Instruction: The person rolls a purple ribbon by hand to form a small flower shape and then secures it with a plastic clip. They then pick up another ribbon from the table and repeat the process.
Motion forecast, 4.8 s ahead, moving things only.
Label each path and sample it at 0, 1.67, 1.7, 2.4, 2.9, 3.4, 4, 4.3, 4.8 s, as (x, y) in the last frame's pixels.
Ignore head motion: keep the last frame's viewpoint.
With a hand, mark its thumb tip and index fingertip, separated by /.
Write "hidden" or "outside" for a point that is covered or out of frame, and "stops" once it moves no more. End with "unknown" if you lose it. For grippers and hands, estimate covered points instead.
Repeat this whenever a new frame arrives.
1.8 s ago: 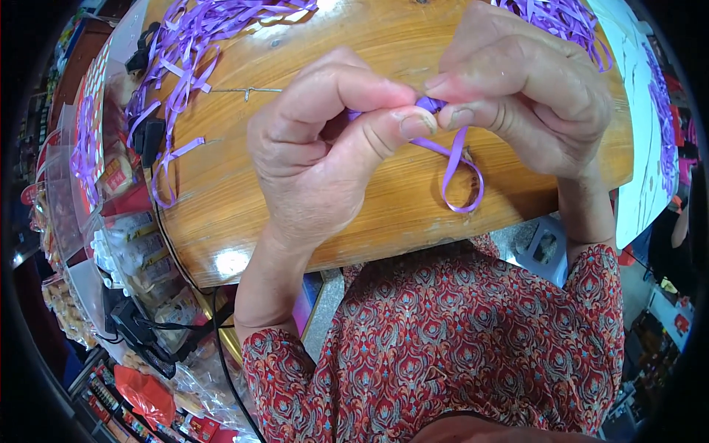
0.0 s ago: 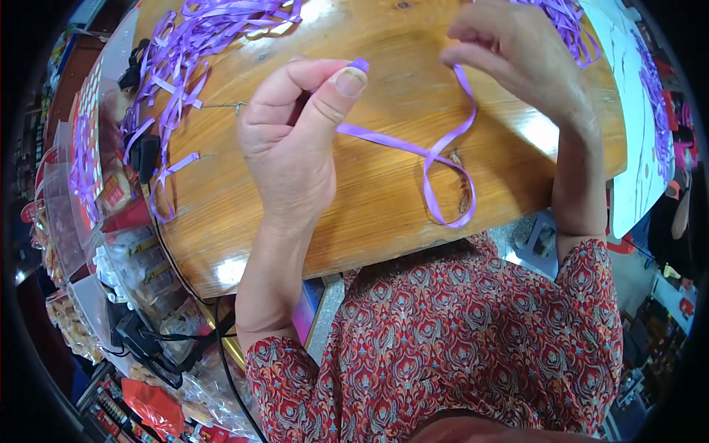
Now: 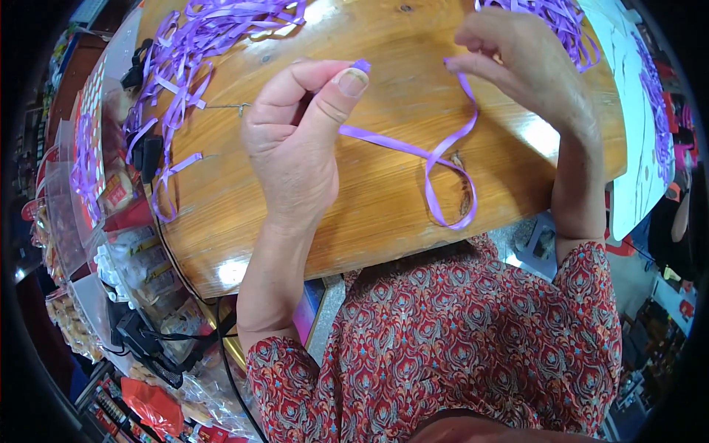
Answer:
purple ribbon with plastic clasp: (432, 156) (448, 146) (449, 147) (451, 151) (440, 155) (442, 157) (451, 160) (446, 158) (450, 155)
left hand: (364, 81)/(356, 67) (407, 107)/(409, 105) (406, 109)/(408, 106) (395, 98)/(387, 67) (404, 114)/(408, 71) (398, 107)/(396, 80) (406, 114)/(400, 99) (392, 98)/(390, 81) (386, 89)/(375, 44)
right hand: (470, 61)/(475, 41) (460, 118)/(446, 76) (458, 118)/(447, 81) (463, 85)/(436, 25) (451, 99)/(437, 46) (432, 88)/(416, 74) (424, 115)/(430, 118) (424, 101)/(423, 99) (440, 107)/(435, 90)

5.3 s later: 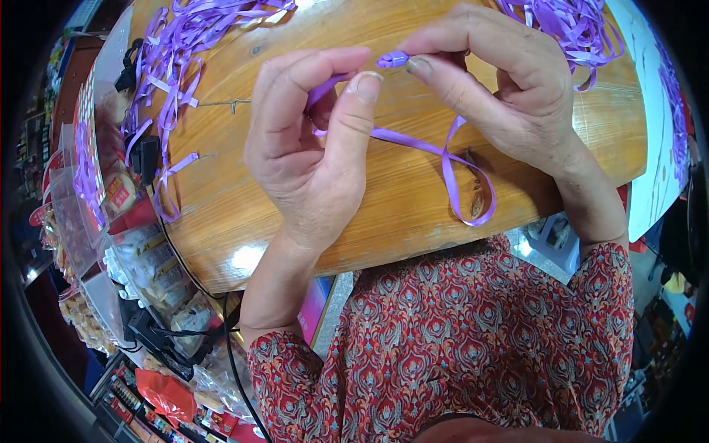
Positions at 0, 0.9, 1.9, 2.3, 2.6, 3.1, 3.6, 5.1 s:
purple ribbon with plastic clasp: (445, 154) (437, 151) (434, 146) (437, 146) (441, 147) (442, 147) (454, 157) (466, 145)
left hand: (368, 83)/(359, 61) (370, 84)/(366, 68) (370, 92)/(367, 84) (371, 93)/(371, 84) (372, 90)/(362, 56) (376, 97)/(378, 62) (384, 108)/(389, 77) (291, 85)/(302, 15)
right hand: (442, 66)/(427, 47) (429, 81)/(414, 60) (425, 91)/(405, 62) (427, 86)/(409, 78) (425, 71)/(397, 60) (417, 77)/(399, 84) (406, 98)/(405, 107) (397, 67)/(380, 53)

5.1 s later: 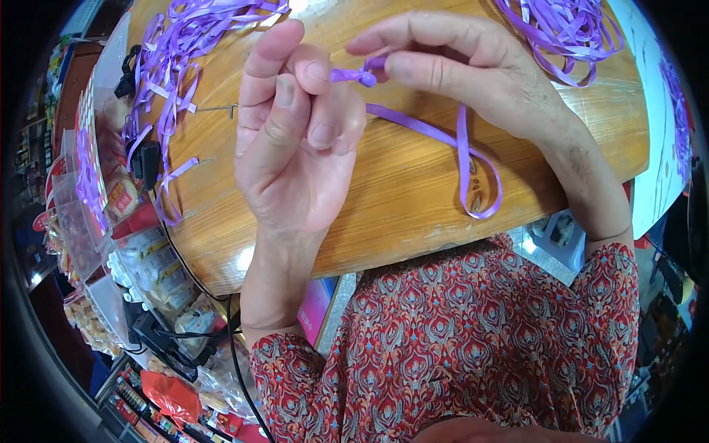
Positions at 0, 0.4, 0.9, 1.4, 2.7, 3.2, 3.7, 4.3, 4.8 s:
purple ribbon with plastic clasp: (463, 146) (462, 146) (465, 147) (468, 136) (446, 110) (447, 108) (450, 115) (447, 132) (450, 142)
left hand: (279, 92)/(288, 19) (338, 77)/(321, 35) (367, 85)/(359, 61) (369, 89)/(361, 62) (341, 89)/(354, 60) (378, 98)/(366, 68) (386, 103)/(378, 85) (395, 112)/(391, 103) (387, 116)/(386, 97)
right hand: (390, 67)/(372, 53) (400, 75)/(378, 47) (423, 105)/(410, 74) (461, 68)/(448, 51) (428, 78)/(399, 40) (439, 75)/(409, 35) (431, 88)/(406, 64) (462, 88)/(435, 74) (432, 101)/(417, 76)

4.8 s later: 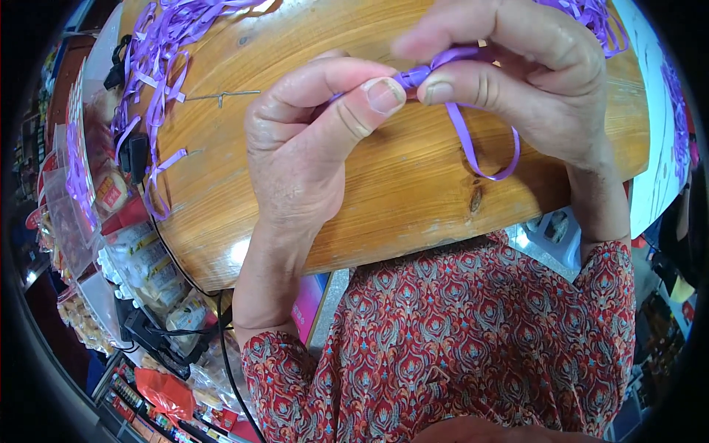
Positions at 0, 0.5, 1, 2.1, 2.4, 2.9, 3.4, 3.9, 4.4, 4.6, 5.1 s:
purple ribbon with plastic clasp: (462, 128) (465, 107) (470, 124) (466, 115) (456, 105) (463, 112) (484, 165) (463, 140) (456, 109) stops
left hand: (394, 99)/(393, 78) (390, 95)/(386, 76) (399, 109)/(401, 91) (400, 109)/(391, 83) (395, 95)/(388, 73) (386, 101)/(377, 74) (397, 127)/(388, 101) (395, 114)/(382, 91) (388, 78)/(374, 52) (381, 87)/(386, 55) (387, 69)/(400, 78)
right hand: (444, 84)/(429, 56) (437, 78)/(416, 47) (449, 87)/(430, 68) (459, 99)/(423, 72) (445, 81)/(423, 47) (470, 81)/(437, 47) (456, 123)/(446, 107) (456, 114)/(441, 82) (457, 66)/(435, 33) (474, 65)/(444, 22) (490, 81)/(462, 32)

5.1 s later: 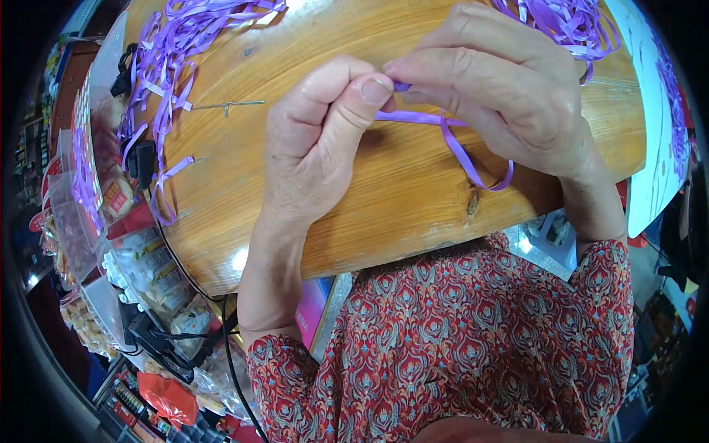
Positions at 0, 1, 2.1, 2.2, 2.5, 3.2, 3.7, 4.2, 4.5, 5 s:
purple ribbon with plastic clasp: (444, 122) (465, 168) (468, 131) (470, 130) (464, 117) (486, 111) hidden hidden hidden hidden
left hand: (381, 83)/(393, 91) (444, 141)/(417, 124) (360, 83)/(372, 96) (358, 80)/(371, 94) (340, 69)/(364, 80) (290, 40)/(287, 43) (310, 43)/(305, 52) (351, 38)/(336, 47) (364, 46)/(355, 51) (369, 39)/(355, 48)
right hand: (474, 91)/(447, 47) (445, 136)/(448, 107) (406, 67)/(403, 126) (406, 65)/(401, 116) (417, 57)/(412, 93) (469, 62)/(438, 58) unknown

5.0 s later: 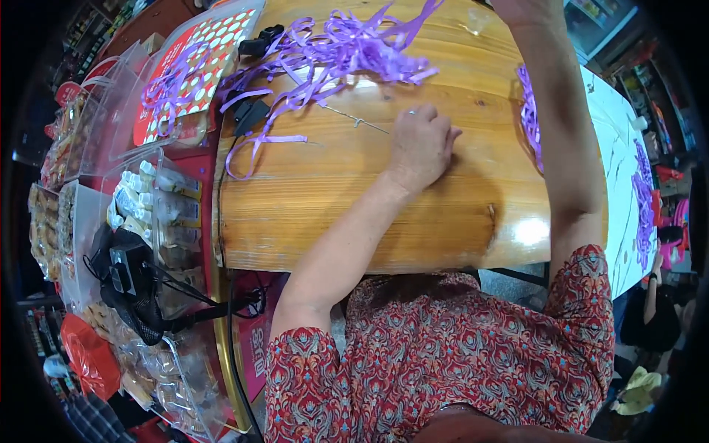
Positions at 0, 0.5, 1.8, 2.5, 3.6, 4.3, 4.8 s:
purple ribbon strip: (417, 22) (481, 78) (447, 113) (460, 113) (481, 143) (485, 146) (481, 129)
left hand: (454, 132)/(444, 134) (448, 116)/(429, 94) (267, 79)/(242, 68) (411, 108)/(409, 110) (469, 137)/(469, 139) (475, 143)/(472, 137) (475, 141)/(474, 131)

